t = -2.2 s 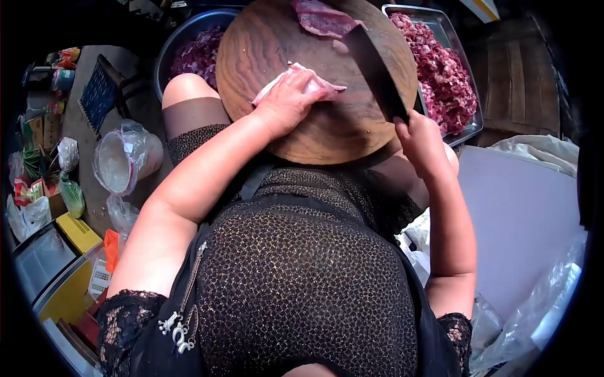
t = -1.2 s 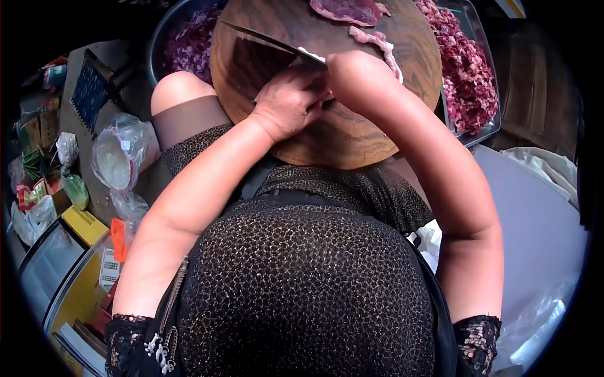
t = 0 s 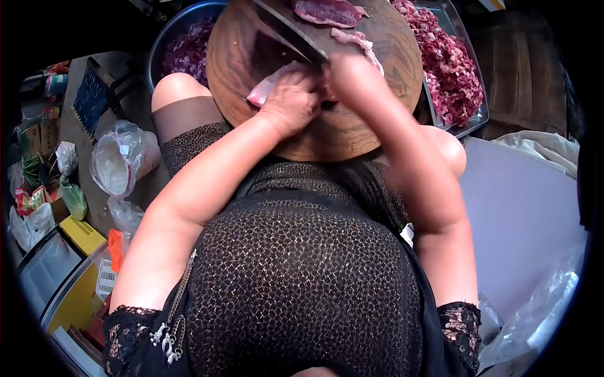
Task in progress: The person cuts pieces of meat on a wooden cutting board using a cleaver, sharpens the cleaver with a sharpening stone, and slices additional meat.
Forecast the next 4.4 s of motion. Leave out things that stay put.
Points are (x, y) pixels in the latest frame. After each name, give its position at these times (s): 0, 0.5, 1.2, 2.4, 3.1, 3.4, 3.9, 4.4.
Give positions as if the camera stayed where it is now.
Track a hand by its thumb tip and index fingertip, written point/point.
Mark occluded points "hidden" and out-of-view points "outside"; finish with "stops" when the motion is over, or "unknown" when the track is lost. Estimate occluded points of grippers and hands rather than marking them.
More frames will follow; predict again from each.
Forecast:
dark steel cleaver with wooden handle: (291, 34) (326, 96) (278, 43) (311, 84) (355, 83) (309, 96) (261, 58) (346, 87)
pink fatty pork piece: (288, 83) (295, 83) (285, 80) (291, 80) (294, 93) (291, 90) (285, 81) (282, 95)
left hand: (315, 101)/(330, 89) (308, 97)/(315, 85) (306, 97)/(314, 85) (300, 96)/(310, 84) (299, 101)/(304, 79) (295, 104)/(307, 93) (293, 102)/(303, 89) (286, 101)/(286, 80)
right hand: (329, 72)/(333, 76) (365, 139)/(370, 135) (329, 79)/(329, 79) (361, 127)/(363, 129) (379, 131)/(386, 134) (351, 136)/(361, 141) (313, 94)/(316, 93) (369, 136)/(377, 139)

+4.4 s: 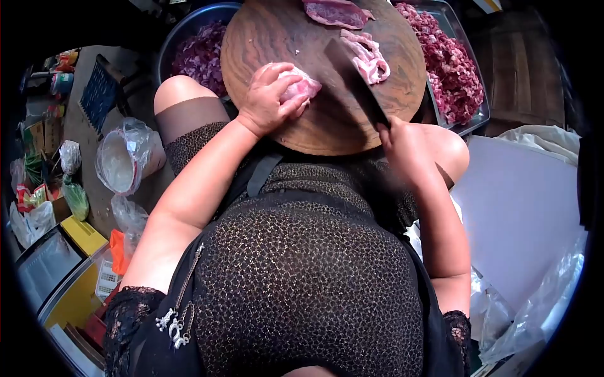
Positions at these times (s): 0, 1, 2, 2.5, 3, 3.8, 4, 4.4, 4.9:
dark steel cleaver with wooden handle: (357, 81) (338, 82) (283, 74) (306, 101) (243, 62) (299, 104) (279, 86) (299, 99) (352, 74)
pink fatty pork piece: (297, 88) (294, 93) (295, 98) (288, 97) (279, 91) (289, 111) (289, 107) (295, 107) (290, 107)
left hand: (300, 94)/(301, 74) (297, 103)/(300, 83) (294, 106)/(297, 98) (291, 109)/(295, 101) (293, 111)/(296, 100) (288, 111)/(295, 106) (283, 104)/(288, 102) (284, 107)/(292, 104) (300, 74)/(302, 63)
right hand: (380, 126)/(387, 130) (371, 120)/(378, 123) (328, 105)/(334, 105) (349, 140)/(357, 143) (296, 93)/(298, 92) (344, 138)/(351, 141) (324, 116)/(328, 119) (340, 129)/(346, 130) (368, 130)/(368, 133)

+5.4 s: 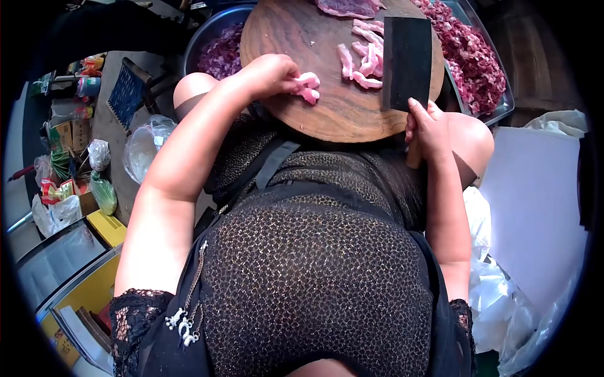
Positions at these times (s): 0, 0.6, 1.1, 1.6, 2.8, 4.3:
dark steel cleaver with wooden handle: (407, 64) (415, 63) (423, 71) (422, 71) (424, 72) (324, 84)
pink fatty pork piece: (306, 88) (316, 89) (315, 98) (314, 93) (312, 75) (313, 84)
left hand: (293, 88)/(293, 80) (328, 99)/(316, 94) (347, 59)/(360, 57) (307, 84)/(295, 75) (361, 81)/(362, 76) (321, 97)/(319, 84)
right hand: (411, 99)/(413, 110) (414, 95)/(416, 106) (420, 94)/(420, 100) (418, 94)/(421, 101) (419, 94)/(423, 102) (368, 113)/(376, 116)

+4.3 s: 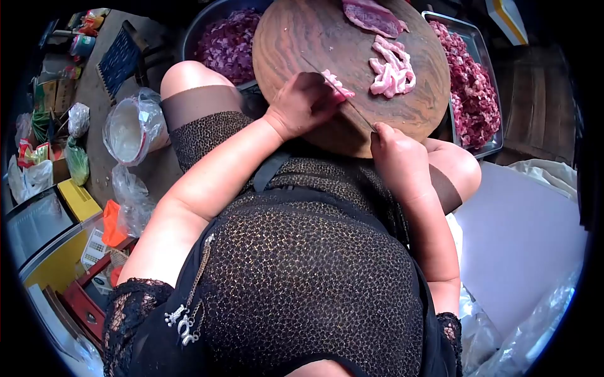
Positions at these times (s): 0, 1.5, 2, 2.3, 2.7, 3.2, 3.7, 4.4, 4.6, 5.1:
dark steel cleaver with wooden handle: (340, 95) (337, 95) (333, 52) (344, 112) (289, 47) (343, 114) (341, 111) (293, 63) (343, 49) (451, 73)
pink fatty pork piece: (327, 91) (326, 90) (319, 98) (321, 103) (317, 107) (316, 107) (314, 106) (322, 106) (321, 83) hidden
small white scrap of fat: hidden hidden hidden hidden hidden hidden (283, 74) (282, 61) stops
left hand: (332, 107)/(333, 93) (329, 107)/(333, 100) (319, 113)/(311, 85) (321, 115)/(321, 104) (319, 118)/(320, 98) (306, 105)/(308, 97) (282, 83)/(289, 74) (322, 119)/(321, 108) (317, 100)/(310, 61) (356, 89)/(360, 79)
right hand: (377, 134)/(384, 138) (381, 136)/(384, 139) (363, 91)/(371, 95) (378, 151)/(385, 155) (321, 80)/(326, 79) (376, 158)/(383, 158) (371, 158)/(379, 158) (332, 101)/(338, 104) (362, 93)/(367, 90) (439, 105)/(438, 118)

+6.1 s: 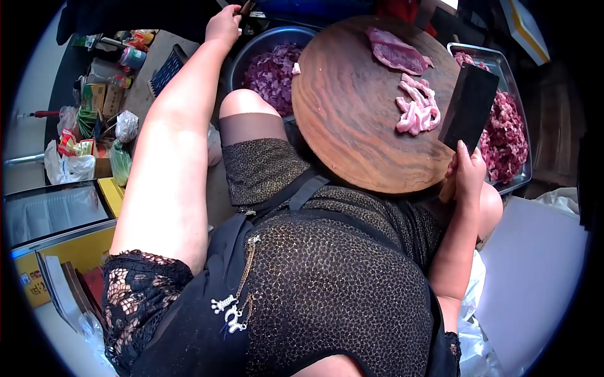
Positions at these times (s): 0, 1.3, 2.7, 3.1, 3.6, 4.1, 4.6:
dark steel cleaver with wooden handle: (469, 108) (458, 111) (469, 115) (463, 115) (464, 120) (460, 120) (486, 122)
bunch of pink pork strips: (417, 105) (417, 105) (426, 113) (428, 111) (428, 111) (428, 111) (433, 107)
small bundle of pale pork strips: hidden hidden (386, 137) (386, 137) (373, 111) (381, 112) (379, 143)
left hand: (239, 14)/(239, 11) (305, 70)/(301, 63) (400, 108)/(410, 100) (373, 135)/(387, 120) (389, 103)/(385, 95) (387, 117)/(379, 115) (418, 126)/(439, 134)
right hand: (460, 141)/(461, 154) (454, 143)/(453, 156) (460, 143)/(457, 152) (457, 145)/(453, 154) (458, 148)/(456, 161) (455, 148)/(454, 161) (473, 140)/(470, 151)

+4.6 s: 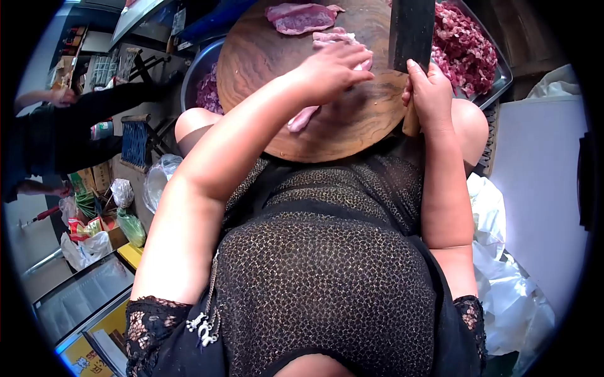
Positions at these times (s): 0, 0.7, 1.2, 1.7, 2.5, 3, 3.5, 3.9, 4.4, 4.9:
dark steel cleaver with wooden handle: (412, 33) (373, 36) (372, 50) (372, 54) (370, 53) (368, 54) (342, 53) (308, 93) (306, 107) (258, 82)
bunch of pink pork strips: (347, 49) (270, 35) (256, 37) stops
small bundle of pale pork strips: (303, 118) (303, 118) (303, 118) (302, 108) (302, 107) (302, 107) (300, 104) (297, 107) (295, 101) (294, 90)
left hand: (343, 76)/(369, 72) (242, 34)/(250, 19) (234, 27)/(238, 24) (302, 97)/(290, 89) (294, 44)/(295, 40) (281, 79)/(270, 72) (286, 96)/(284, 68) (280, 130)/(280, 120) (303, 108)/(304, 97) (301, 112)/(303, 96)
right hand: (408, 60)/(411, 72) (382, 69)/(387, 81) (380, 79)/(387, 87) (382, 82)/(391, 91) (381, 81)/(386, 88) (379, 82)/(387, 88) (368, 96)/(375, 103) (343, 122)/(356, 124) (346, 140)/(353, 140) (302, 97)/(307, 97)

